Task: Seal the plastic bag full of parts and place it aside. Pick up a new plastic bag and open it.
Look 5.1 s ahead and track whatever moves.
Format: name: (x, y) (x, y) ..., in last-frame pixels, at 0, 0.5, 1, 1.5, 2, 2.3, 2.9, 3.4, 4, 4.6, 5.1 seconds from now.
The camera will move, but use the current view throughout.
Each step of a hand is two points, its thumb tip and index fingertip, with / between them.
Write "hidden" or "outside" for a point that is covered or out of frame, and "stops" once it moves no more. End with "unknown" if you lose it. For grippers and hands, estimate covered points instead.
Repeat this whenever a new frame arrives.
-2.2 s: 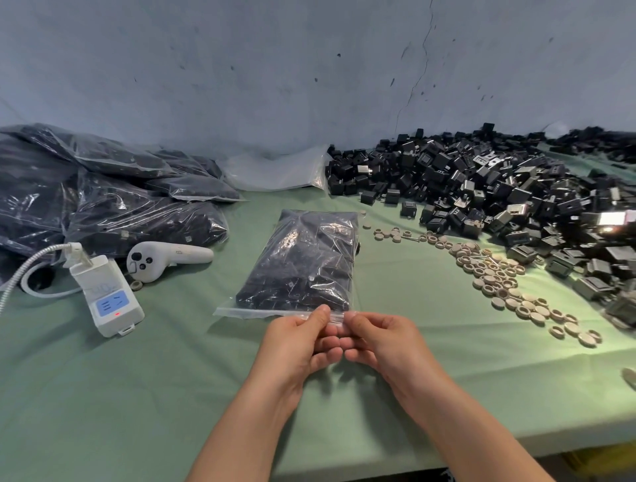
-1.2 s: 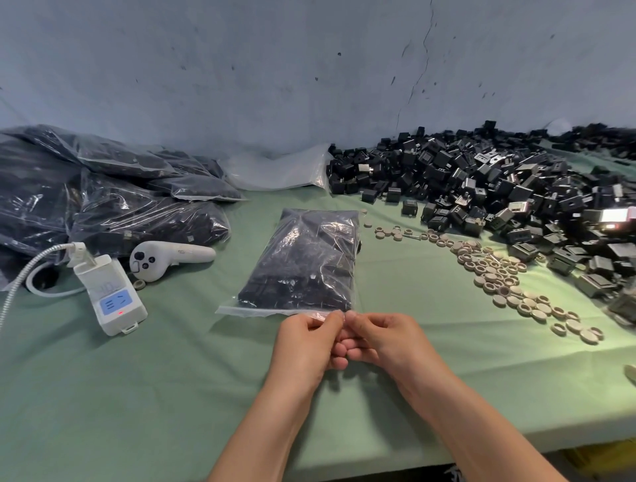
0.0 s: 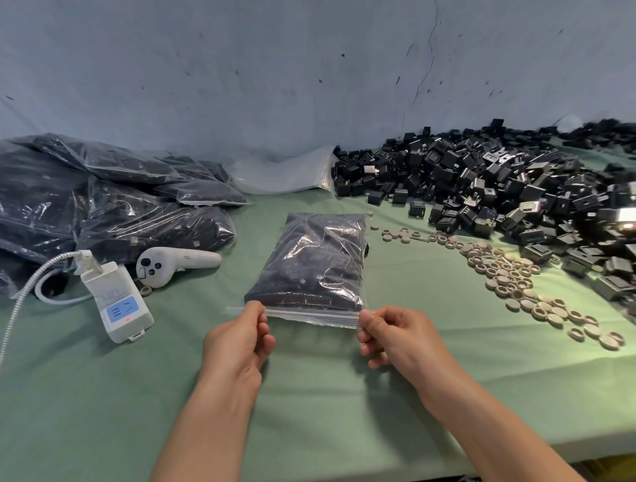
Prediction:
clear zip bag full of black parts: (313, 266) (313, 269) (314, 270) (317, 271) (317, 256) (276, 114) (95, 138) (124, 143) stops
stack of empty clear bags: (283, 172) (283, 172) (283, 172) (283, 172) (283, 172) (283, 172) (283, 172) (283, 172) (300, 174) (314, 190) (312, 185)
single clear zip bag: hidden hidden hidden hidden hidden hidden hidden hidden hidden (315, 223) (337, 241)
left hand: (267, 307)/(262, 311) (243, 309)/(239, 316) (233, 306)/(240, 309) (279, 321)/(288, 324) (249, 267)/(273, 263) (204, 66)/(228, 69) (56, 158)/(74, 157) (304, 196)/(301, 167) (288, 197)/(294, 182) (326, 253)/(330, 238) (332, 270)/(326, 271)
right hand: (359, 311)/(360, 330) (362, 314)/(362, 333) (365, 317)/(366, 334) (363, 318)/(362, 338) (362, 263)/(340, 294) (316, 254)/(303, 278) (324, 246)/(316, 245) (394, 234)/(385, 224) (395, 238)/(386, 228) (390, 231)/(380, 220) (405, 246)/(399, 244)

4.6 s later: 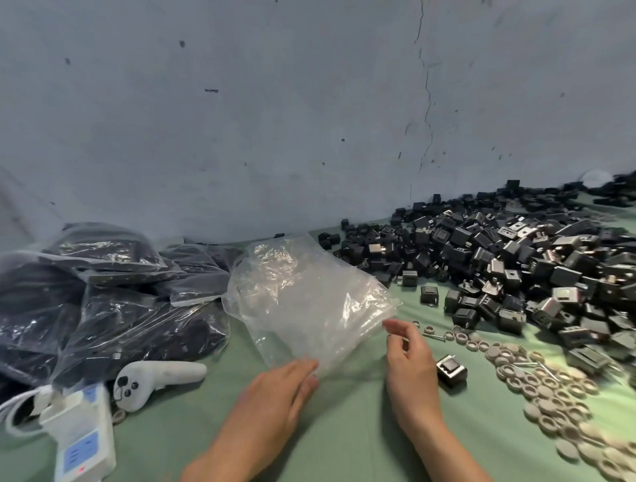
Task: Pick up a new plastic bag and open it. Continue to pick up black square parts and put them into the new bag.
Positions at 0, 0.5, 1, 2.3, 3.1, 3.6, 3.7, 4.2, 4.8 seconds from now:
stack of empty clear bags: (303, 293) (300, 280) stops
single clear zip bag: (303, 333) (317, 374) (285, 436) (361, 425) (415, 443) outside outside (492, 460) (506, 444)
black square charger plug: (451, 371) (451, 371) (451, 375) (487, 362) (486, 356) stops
left hand: (315, 374)/(323, 349) (305, 425)/(308, 410) outside (287, 467)/(296, 462) (307, 429)/(304, 394) (423, 389)/(422, 409) (401, 397)/(402, 408) (417, 439)/(407, 344) (414, 314)/(409, 294)
right hand: (394, 336)/(381, 323) (404, 376)/(400, 366) (441, 400)/(435, 364) (485, 388)/(473, 354) (332, 446)/(337, 457) (395, 428)/(385, 432) (405, 425)/(402, 445) (413, 382)/(414, 420) (440, 372)/(439, 396)

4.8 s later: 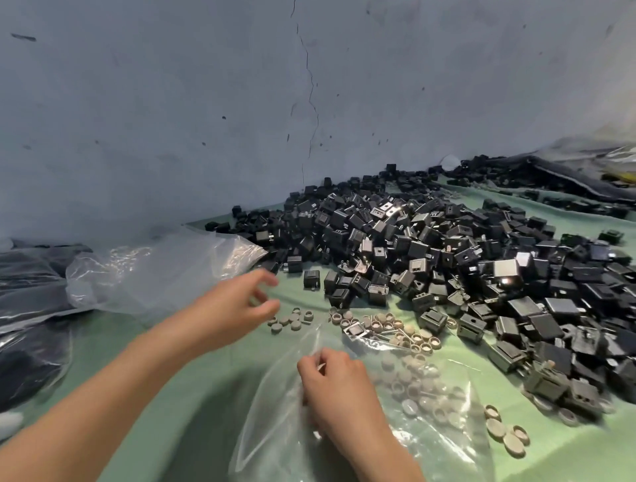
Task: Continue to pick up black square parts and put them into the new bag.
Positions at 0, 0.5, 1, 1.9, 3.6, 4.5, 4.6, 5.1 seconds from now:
single clear zip bag: (363, 412) (381, 403) (382, 407) (356, 417) (263, 399) (268, 406) (270, 404) (271, 399)
handful of black square charger plugs: hidden (343, 284) (296, 279) (277, 287) (263, 452) (269, 431) stops
left hand: (282, 304)/(281, 283) (356, 294)/(355, 274) (311, 286)/(299, 274) (269, 241)/(287, 255) (243, 410)/(246, 382) (247, 416)/(260, 369) (252, 396)/(259, 350) (282, 409)/(265, 393)
right hand: (307, 358)/(308, 381) (317, 354)/(318, 381) (320, 350)/(319, 364) (284, 361)/(294, 375) (233, 364)/(221, 350) (286, 391)/(275, 367) (295, 387)/(281, 360) (301, 387)/(293, 369)

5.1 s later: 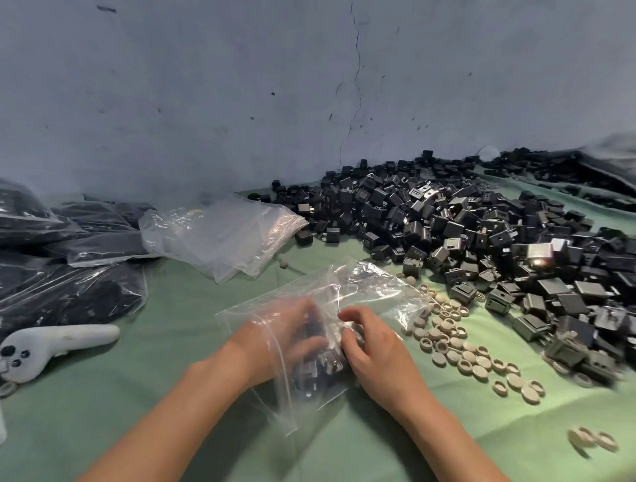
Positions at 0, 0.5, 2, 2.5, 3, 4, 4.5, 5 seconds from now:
single clear zip bag: (320, 336) (317, 339) (315, 339) (314, 338) (313, 339) (314, 339) (317, 333) (271, 369)
handful of black square charger plugs: (320, 358) (322, 358) (312, 352) (317, 350) (322, 349) (327, 341) (308, 362) (289, 383)
left hand: (330, 343)/(316, 330) (308, 362)/(315, 339) (300, 372)/(320, 351) unknown
right hand: (345, 329)/(338, 316) (347, 328)/(336, 317) (342, 320)/(327, 323) (344, 318)/(326, 323) (348, 311)/(330, 314) (338, 304)/(327, 290) (291, 329)/(282, 298) (319, 305)/(311, 284)

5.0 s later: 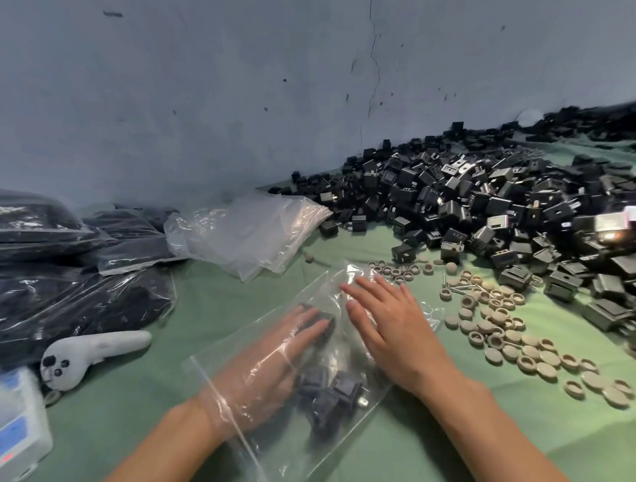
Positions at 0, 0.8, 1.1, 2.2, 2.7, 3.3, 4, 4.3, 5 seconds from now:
single clear zip bag: (303, 373) (276, 381) (266, 376) (259, 381) (252, 386) (254, 382) (249, 388) (252, 384) (256, 380)
handful of black square charger plugs: (323, 388) (290, 404) (281, 400) (286, 405) (286, 404) (289, 398) (276, 404) (281, 394) (282, 389)
left hand: (310, 354)/(321, 322) (293, 380)/(302, 324) (278, 336)/(292, 317) (282, 352)/(280, 308) (293, 343)/(299, 327) (291, 329)/(293, 299) (304, 365)/(324, 348) (310, 365)/(309, 339) (319, 302)/(296, 329)
right hand: (350, 301)/(340, 278) (362, 294)/(349, 282) (331, 263)/(317, 263) (403, 252)/(408, 248) (315, 317)/(308, 310) (311, 325)/(295, 304) (318, 319)/(302, 301) (329, 305)/(313, 293) (337, 303)/(329, 299)

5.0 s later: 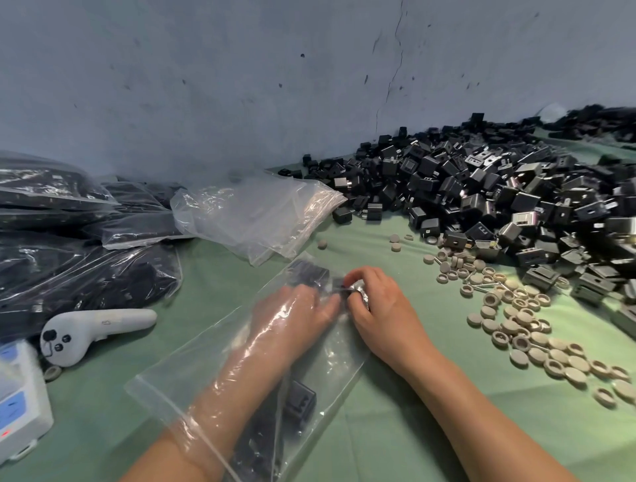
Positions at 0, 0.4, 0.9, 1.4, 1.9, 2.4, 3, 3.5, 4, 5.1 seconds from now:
single clear zip bag: (266, 368) (266, 367) (265, 369) (264, 372) (269, 367) (277, 359) stops
handful of black square charger plugs: (293, 378) (294, 380) (293, 379) (297, 381) (304, 342) (308, 332) (310, 324) (310, 319) stops
left hand: (335, 291)/(309, 318) (330, 299)/(335, 278) (342, 288)/(319, 308) (308, 384)/(315, 366) (338, 326)/(340, 305) (347, 303)/(346, 292) (347, 298)/(326, 299) (352, 293)/(328, 293) (341, 293)/(335, 276) (332, 300)/(337, 277)
right hand: (354, 293)/(345, 289) (358, 290)/(356, 290) (346, 292)/(346, 288) (350, 291)/(345, 288) (362, 287)/(346, 281) (375, 279)/(360, 265) (367, 286)/(359, 288) (366, 283)/(357, 277) stops

